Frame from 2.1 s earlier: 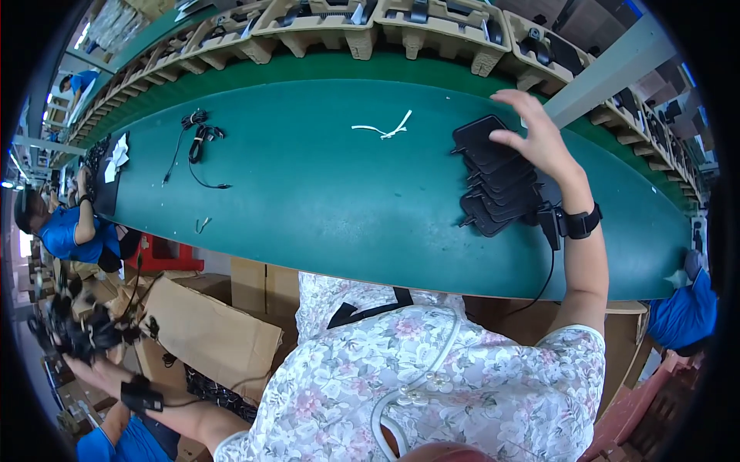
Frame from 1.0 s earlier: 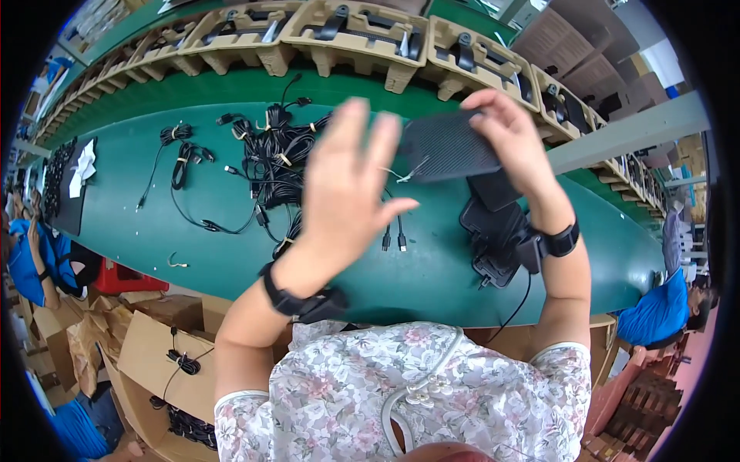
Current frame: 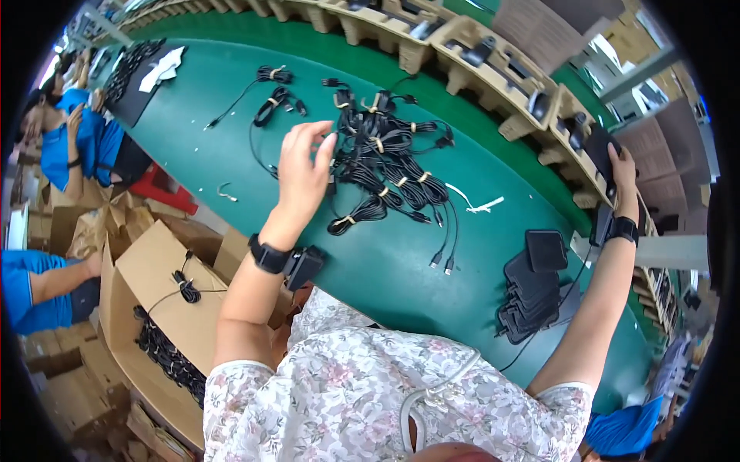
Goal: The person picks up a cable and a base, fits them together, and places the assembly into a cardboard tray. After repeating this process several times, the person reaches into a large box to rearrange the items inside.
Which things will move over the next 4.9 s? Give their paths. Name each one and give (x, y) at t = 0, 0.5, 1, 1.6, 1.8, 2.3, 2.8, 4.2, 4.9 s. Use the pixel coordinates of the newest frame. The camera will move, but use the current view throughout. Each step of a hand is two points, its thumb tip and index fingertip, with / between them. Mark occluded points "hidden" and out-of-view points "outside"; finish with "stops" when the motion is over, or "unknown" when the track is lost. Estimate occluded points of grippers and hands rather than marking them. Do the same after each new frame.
coiled black USB cable: hidden (398, 125) (474, 130) (498, 159) (546, 211) (604, 304) hidden hidden hidden
left hand: (324, 142)/(321, 129) (372, 157)/(365, 137) (384, 146)/(357, 109) (497, 174)/(513, 182) (516, 234)/(526, 232) (535, 268)/(535, 256) (494, 225)/(499, 215) (400, 120)/(393, 102) (495, 207)/(489, 183)
right hand: (605, 137)/(609, 137) (401, 131)/(405, 119) (479, 146)/(480, 126) (522, 174)/(524, 147) (505, 252)/(497, 220) (607, 320)/(615, 304) (649, 217)/(649, 216) (634, 230)/(638, 220) (517, 192)/(523, 164)

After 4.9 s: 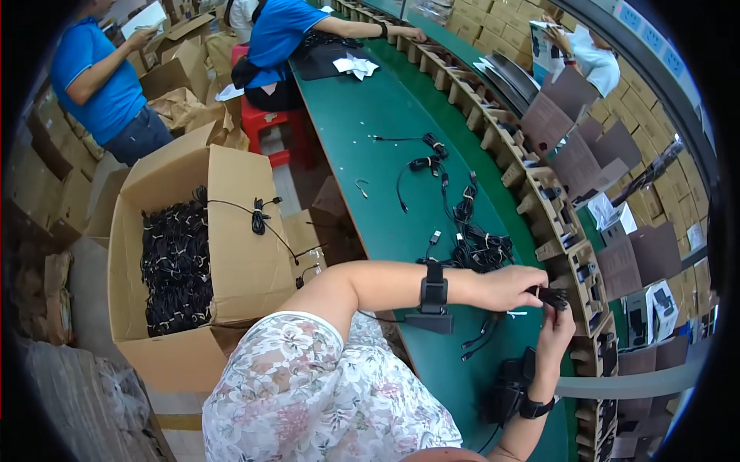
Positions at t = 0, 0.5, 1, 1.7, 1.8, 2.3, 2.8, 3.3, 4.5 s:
black flat base plate: (530, 370) (530, 370) (530, 370) (530, 370) (530, 370) (530, 370) (530, 370) (618, 327) hidden
coiled black USB cable: (552, 298) (537, 330) (626, 337) (610, 347) (611, 348) (600, 353) hidden hidden hidden
left hand: (536, 306)/(539, 291) (523, 336)/(536, 325) (497, 313)/(522, 299) (495, 305)/(517, 293) (495, 305)/(517, 292) (492, 305)/(512, 295) (493, 305)/(508, 296) (495, 310)/(509, 306) (522, 345)/(532, 336)
right hand: (548, 309)/(560, 293) (540, 326)/(548, 306) (619, 337)/(630, 332) (608, 344)/(611, 346) (609, 345)/(613, 348) (613, 348)/(612, 353) (537, 365)/(549, 347) (619, 331)/(618, 342) (530, 238)/(534, 228)

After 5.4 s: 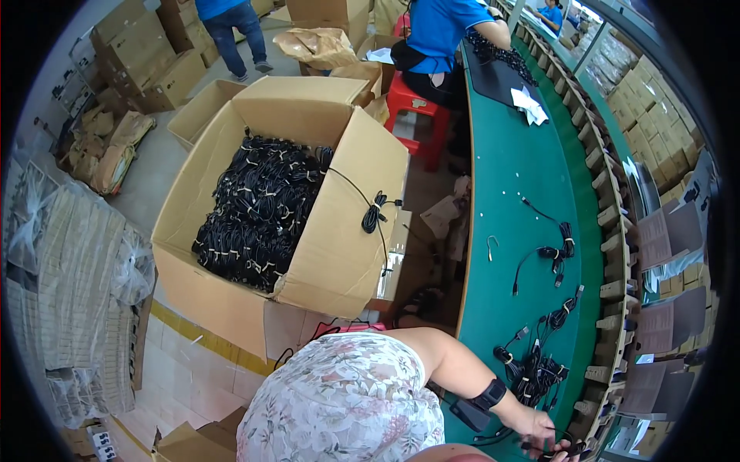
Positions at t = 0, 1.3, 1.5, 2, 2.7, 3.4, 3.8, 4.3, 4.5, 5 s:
black flat base plate: outside outside outside outside outside outside outside (525, 449) (540, 439) outside
coiled black USB cable: (560, 449) outside outside outside outside outside hidden hidden hidden hidden
left hand: (544, 439)/(543, 444) (508, 437)/(515, 431) (508, 434)/(516, 428) (505, 435)/(515, 427) (504, 433)/(513, 427) (501, 433)/(511, 432) (502, 435)/(511, 433) (510, 443)/(519, 431) (518, 437)/(517, 434) (513, 440)/(514, 439)
right hand: (563, 449)/(576, 440) outside outside outside outside outside outside (534, 449)/(540, 450) (547, 452)/(550, 444) outside

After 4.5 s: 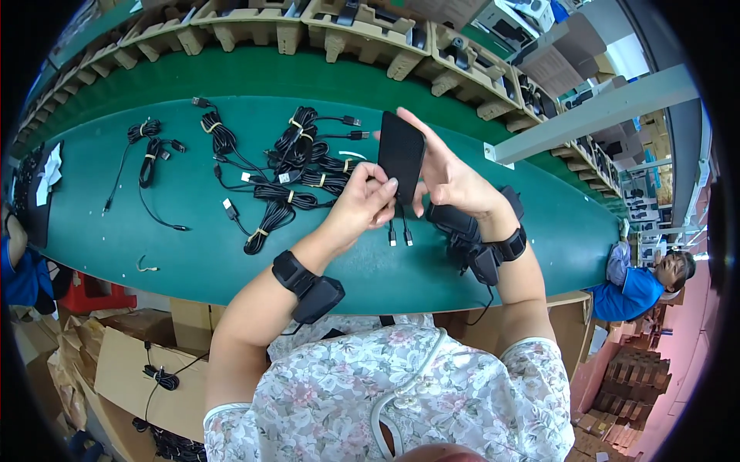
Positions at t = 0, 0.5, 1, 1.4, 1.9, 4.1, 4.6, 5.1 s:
black flat base plate: (400, 156) (515, 65) hidden hidden hidden hidden hidden hidden
coiled black USB cable: (297, 131) (297, 131) (297, 131) (311, 149) (400, 96) (498, 71) (487, 69) hidden
left hand: (391, 184)/(391, 178) (395, 193)/(398, 182) (408, 200)/(409, 196) (413, 201)/(411, 202) (365, 139)/(383, 131) (358, 163)/(361, 171) (361, 166)/(364, 174) (367, 166)/(371, 172)
right hand: (419, 161)/(409, 145) (523, 60)/(525, 65) (421, 51)/(417, 41) (302, 141)/(304, 125) (394, 87)/(390, 107) (507, 56)/(508, 60) (494, 62)/(493, 62) (484, 81)/(475, 68)

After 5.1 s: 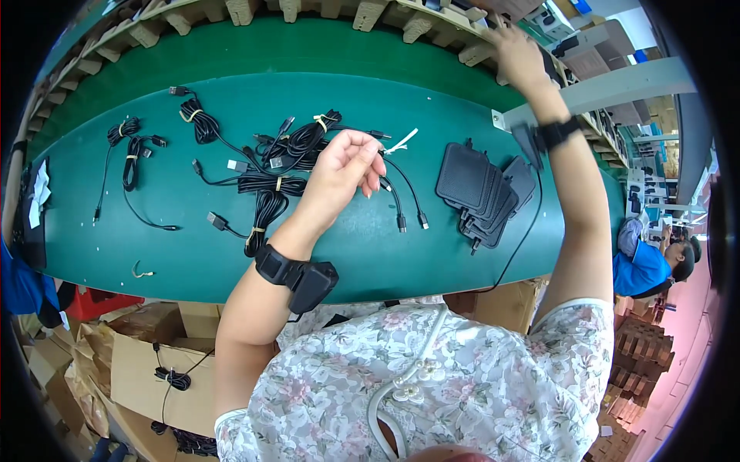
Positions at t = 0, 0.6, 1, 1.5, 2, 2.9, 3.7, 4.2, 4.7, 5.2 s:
black flat base plate: (464, 176) (477, 183) (511, 22) (494, 17) hidden hidden hidden hidden hidden hidden
coiled black USB cable: (310, 134) (310, 134) (310, 134) (310, 134) (313, 136) (430, 119) (503, 27) (493, 13) (480, 9) (477, 11)
left hand: (375, 143)/(379, 148) (368, 134)/(375, 145) (395, 164)/(400, 172) (404, 164)/(404, 171) (435, 185)/(426, 182) (392, 129)/(347, 74) (396, 155)/(404, 148) (393, 162)/(403, 152) (393, 169)/(399, 154) (393, 170)/(397, 154)
right hand: (500, 46)/(490, 33) (475, 190)/(457, 162) (528, 13)/(528, 21) (506, 21)/(521, 24) (331, 135)/(308, 114) (435, 118)/(424, 99) (502, 42)/(505, 34) (485, 6)/(498, 11) (477, 4)/(482, 10) (489, 20)/(486, 15)

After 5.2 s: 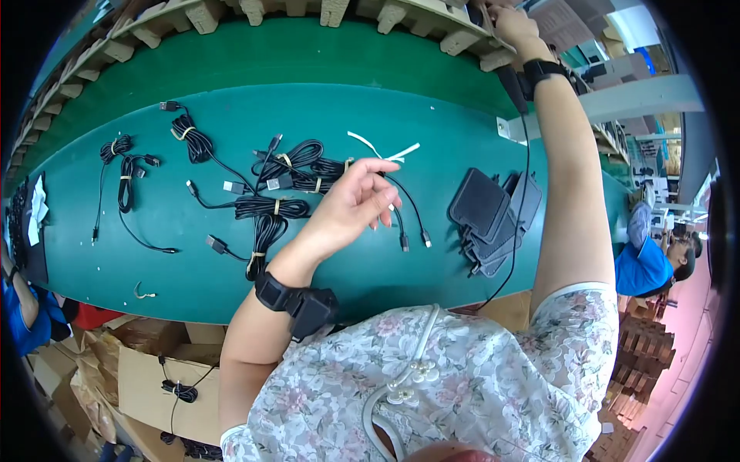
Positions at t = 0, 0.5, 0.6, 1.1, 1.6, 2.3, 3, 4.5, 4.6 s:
black flat base plate: (479, 203) (473, 201) (466, 197) (420, 163) (500, 0) hidden hidden hidden hidden
coiled black USB cable: (293, 156) (293, 156) (293, 156) (293, 156) (293, 156) (293, 156) (418, 94) (385, 173) (426, 151)
left hand: (394, 191)/(399, 172) (409, 197)/(408, 176) (419, 200)/(415, 176) (386, 160)/(403, 168) (409, 189)/(415, 192) (436, 230)/(427, 228) (436, 216)/(437, 202) (370, 160)/(375, 157) (378, 164)/(375, 154)
right hand: (496, 25)/(493, 19) (470, 212)/(479, 169) (467, 196)/(481, 157) (443, 134)/(421, 125) outside/(518, 4) (332, 109)/(329, 88) (411, 79)/(405, 82) (404, 198)/(405, 178) (433, 165)/(437, 142)

